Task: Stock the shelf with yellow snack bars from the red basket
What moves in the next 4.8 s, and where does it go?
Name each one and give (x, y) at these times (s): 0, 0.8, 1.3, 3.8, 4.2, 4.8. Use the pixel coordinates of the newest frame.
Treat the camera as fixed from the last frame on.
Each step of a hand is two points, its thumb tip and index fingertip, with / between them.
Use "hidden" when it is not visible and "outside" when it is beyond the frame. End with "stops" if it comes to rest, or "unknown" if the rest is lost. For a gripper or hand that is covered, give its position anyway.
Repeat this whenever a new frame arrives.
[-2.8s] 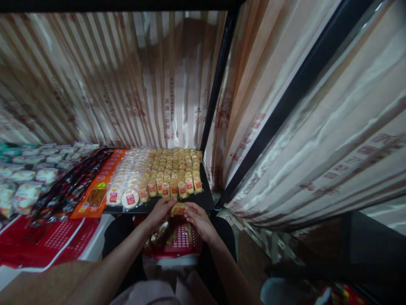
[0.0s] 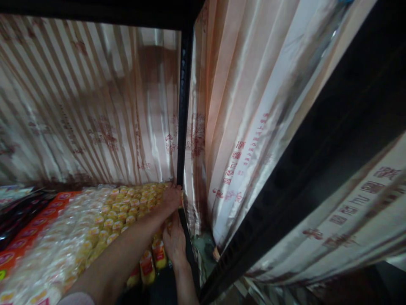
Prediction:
left hand: (179, 194)/(180, 192) (177, 193)/(181, 192) (176, 212)/(179, 216) unknown
right hand: (166, 223)/(171, 209) (168, 220)/(175, 209) (173, 229)/(179, 211) unknown

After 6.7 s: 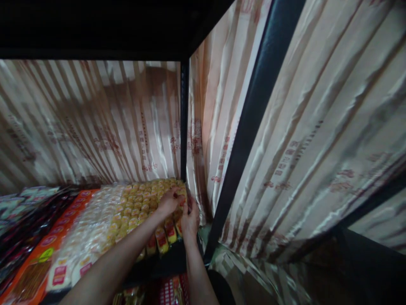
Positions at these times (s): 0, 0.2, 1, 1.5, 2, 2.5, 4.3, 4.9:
left hand: (181, 196)/(181, 190) (179, 191)/(179, 186) (182, 192)/(185, 190) (182, 190)/(183, 189) (182, 190)/(185, 187) (186, 210)/(191, 211) unknown
right hand: (187, 203)/(189, 197) (186, 206)/(188, 199) (179, 209)/(180, 203) stops

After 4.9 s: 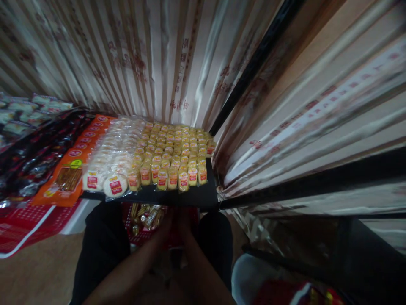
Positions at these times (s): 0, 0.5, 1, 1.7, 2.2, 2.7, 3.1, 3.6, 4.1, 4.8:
yellow snack bar with red label: hidden (178, 210) (180, 218) (198, 190) (212, 167) (215, 149) (214, 149) (213, 150) (212, 151) (210, 153)
left hand: (175, 208)/(179, 212) (175, 217)/(177, 215) (180, 218)/(180, 215) (200, 192)/(200, 182) (215, 168)/(217, 161) (219, 146)/(219, 140) (217, 147)/(219, 142) unknown
right hand: (175, 206)/(174, 207) (181, 215)/(182, 209) (184, 225)/(183, 216) (207, 200)/(206, 187) (216, 178)/(221, 165) (210, 172)/(214, 161) (211, 172)/(212, 162) (211, 172)/(211, 163) (211, 167)/(213, 159) (212, 162)/(210, 157)

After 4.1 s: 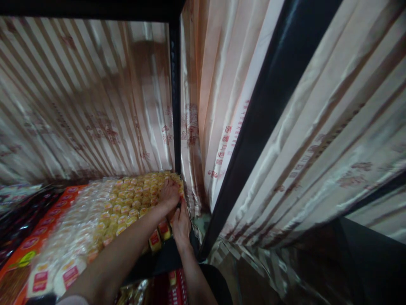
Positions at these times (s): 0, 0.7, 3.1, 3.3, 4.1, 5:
yellow snack bar with red label: hidden hidden hidden hidden (150, 289) (154, 296)

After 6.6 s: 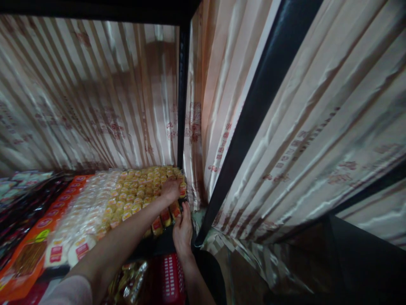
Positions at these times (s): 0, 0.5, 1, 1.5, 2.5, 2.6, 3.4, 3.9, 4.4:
left hand: (180, 188)/(183, 183) (181, 189)/(181, 186) (180, 189)/(181, 184) (180, 197)/(184, 195) (152, 284)/(160, 272) (146, 285)/(154, 273) unknown
right hand: (181, 216)/(183, 203) (180, 209)/(182, 198) (180, 201)/(183, 194) (182, 206)/(183, 196) (155, 286)/(155, 270) (152, 286)/(151, 273) unknown

